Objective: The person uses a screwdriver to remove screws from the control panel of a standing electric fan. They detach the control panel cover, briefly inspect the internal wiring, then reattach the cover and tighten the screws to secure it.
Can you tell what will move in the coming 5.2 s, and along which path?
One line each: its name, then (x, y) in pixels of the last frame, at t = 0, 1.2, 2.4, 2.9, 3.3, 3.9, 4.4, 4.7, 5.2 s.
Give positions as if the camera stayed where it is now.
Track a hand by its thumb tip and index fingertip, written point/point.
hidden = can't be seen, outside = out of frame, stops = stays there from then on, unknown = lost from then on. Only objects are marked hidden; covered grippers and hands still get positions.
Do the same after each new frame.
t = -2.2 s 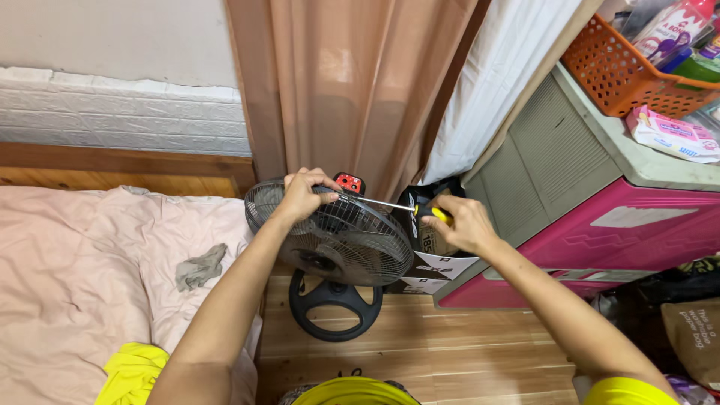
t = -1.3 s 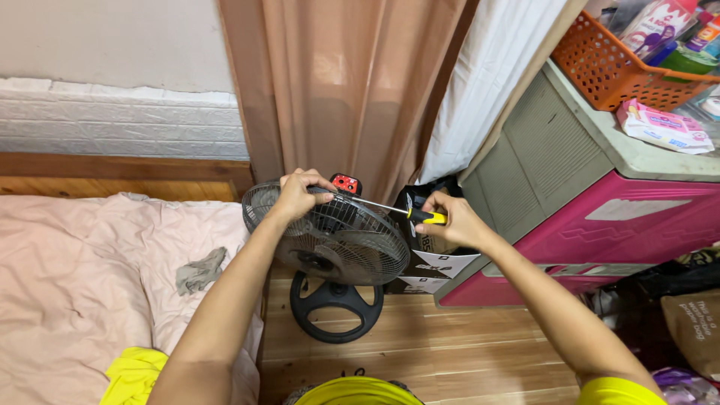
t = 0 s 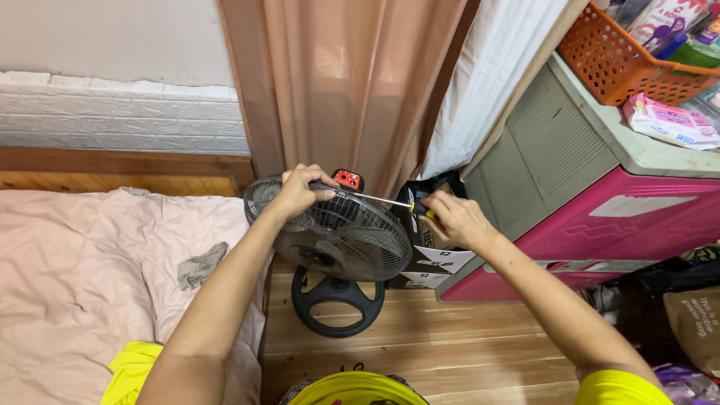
right hand: (421, 218)/(424, 202) (418, 213)/(431, 200) (422, 217)/(437, 205) (421, 216)/(436, 210) (421, 214)/(439, 203) (419, 215)/(435, 214) (418, 213)/(439, 217) (419, 212)/(443, 207) (420, 215)/(445, 212)

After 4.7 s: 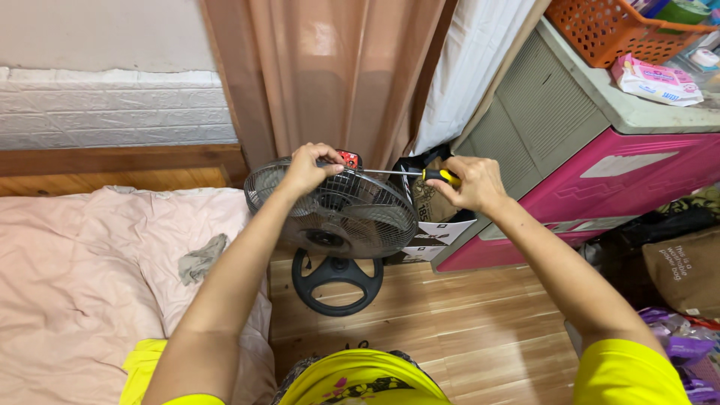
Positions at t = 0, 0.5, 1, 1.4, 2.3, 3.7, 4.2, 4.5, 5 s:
yellow and black screwdriver: (414, 174) (414, 177) (413, 183) (416, 187) (392, 169) (380, 180) (380, 181) (385, 179) (370, 172)
black standing electric fan: (334, 218) (333, 220) (331, 222) (333, 223) (333, 226) (330, 232) (328, 235) (325, 232) (327, 219)
left hand: (343, 169)/(341, 161) (343, 172)/(340, 165) (344, 175)/(345, 168) (346, 176)/(347, 167) (326, 159)/(266, 167) (321, 167)/(260, 161) (319, 170)/(265, 160) (321, 167)/(261, 164) (332, 172)/(302, 153)
right hand: (428, 183)/(451, 176) (428, 185)/(452, 181) (426, 188)/(443, 188) (428, 197)/(446, 195) (375, 209)/(392, 188) (363, 231)/(381, 200) (360, 233)/(383, 207) (366, 217)/(383, 197) (372, 195)/(379, 199)

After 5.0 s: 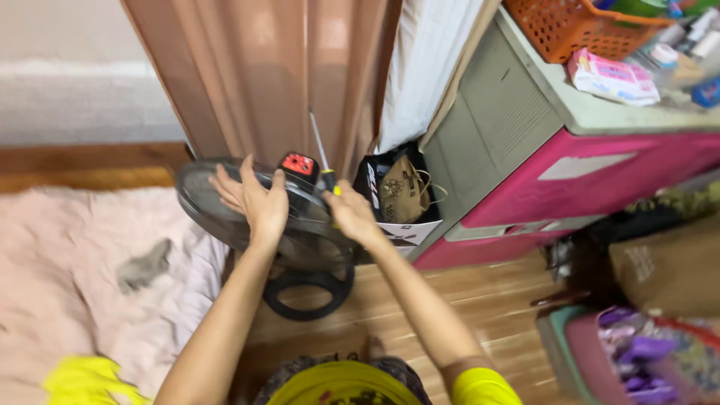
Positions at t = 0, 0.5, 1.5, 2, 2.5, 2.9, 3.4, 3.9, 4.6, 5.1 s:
yellow and black screwdriver: (326, 169) (320, 150) (306, 150) (295, 151) (287, 169) (294, 168) (294, 168) (301, 163) (268, 134) (305, 113)
black standing electric fan: (281, 223) (297, 166) (330, 184) (317, 186) (304, 199) (317, 190) (320, 190) (322, 192) (311, 211) (320, 204)
left hand: (282, 172)/(248, 154) (337, 162)/(322, 164) (342, 153)/(310, 163) (334, 155)/(310, 156) (324, 164)/(299, 171) (330, 165)/(306, 170) (327, 163)/(302, 169) (324, 157)/(299, 174) (298, 139)/(288, 140) (307, 121)/(304, 104)
right hand: (329, 194)/(339, 197) (323, 178)/(332, 153) (324, 147)/(339, 136) (306, 144)/(314, 151) (295, 160)/(285, 162) (311, 158)/(309, 156) (313, 156)/(304, 153) (311, 154)/(303, 151) (311, 158)/(299, 143) (297, 145)/(292, 143)

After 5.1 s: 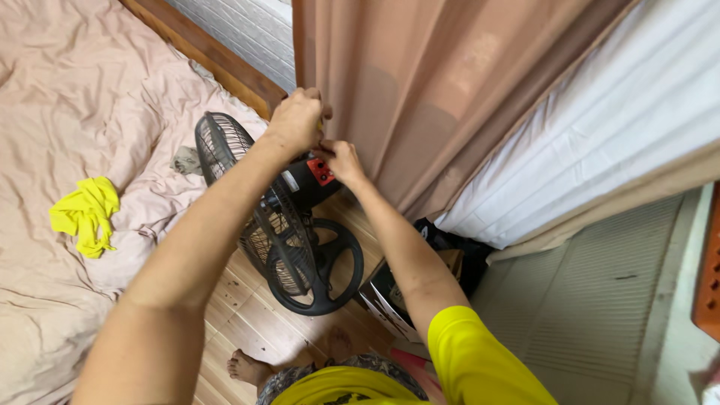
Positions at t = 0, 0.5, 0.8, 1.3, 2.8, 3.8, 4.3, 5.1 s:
left hand: (315, 135)/(327, 117) (321, 126)/(312, 97) (320, 122)/(309, 91) (315, 125)/(310, 90) (316, 125)/(311, 87) (305, 109)/(288, 80) (291, 177)/(230, 138) (283, 202)/(222, 157)
right hand: (315, 150)/(316, 144) (317, 153)/(314, 148) (318, 149)/(314, 146) (317, 153)/(319, 149) (317, 149)/(317, 140) (311, 129)/(321, 117) (319, 122)/(335, 104) (325, 123)/(339, 93)

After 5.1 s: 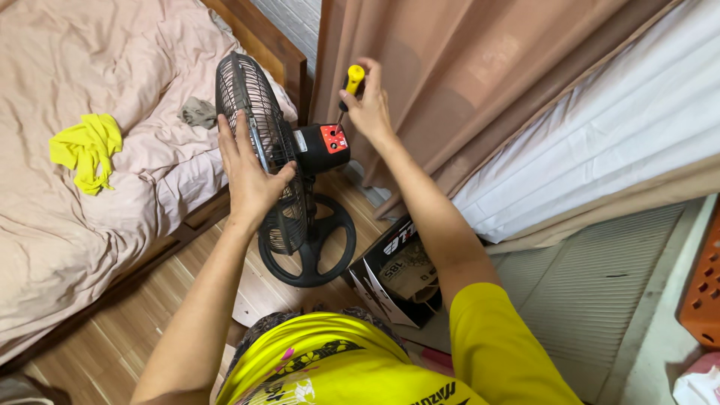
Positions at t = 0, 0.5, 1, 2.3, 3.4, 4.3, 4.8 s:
left hand: (292, 166)/(236, 111) (297, 174)/(265, 105) (290, 143)/(285, 126) (292, 143)/(292, 126) (294, 142)/(289, 129) stops
right hand: (343, 93)/(362, 64) (331, 93)/(349, 67) (348, 93)/(357, 64) (352, 93)/(364, 69) (349, 102)/(360, 77) (348, 97)/(361, 72) (344, 104)/(355, 81)

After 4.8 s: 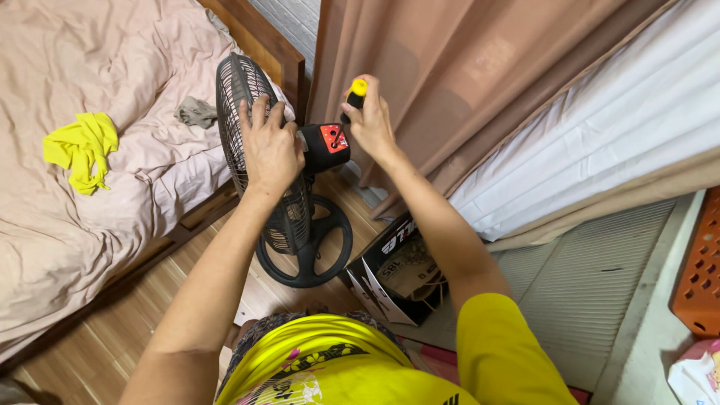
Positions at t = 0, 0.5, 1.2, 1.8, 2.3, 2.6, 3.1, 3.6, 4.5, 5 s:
yellow and black screwdriver: (349, 110) (360, 106) (359, 106) (353, 101) (355, 104) (350, 106) (353, 99) (321, 83) (283, 111) (285, 82)
black standing electric fan: (280, 174) (278, 175) (281, 175) (281, 175) (281, 174) (285, 175) (291, 177) (296, 176) (295, 178) (283, 177)
left hand: (296, 141)/(291, 130) (294, 143)/(290, 130) (294, 145)/(291, 130) (294, 145)/(291, 130) (292, 145)/(290, 121) (291, 141)/(249, 86) (301, 149)/(244, 95) (327, 117)/(307, 70) (306, 108)/(295, 94) (306, 96)/(289, 82)
right hand: (346, 104)/(358, 81) (360, 96)/(376, 74) (356, 101)/(370, 78) (348, 93)/(366, 71) (348, 98)/(362, 76) (341, 102)/(355, 79) (344, 86)/(360, 68) (305, 91)/(319, 60) (288, 117)/(280, 121) (303, 106)/(287, 100)

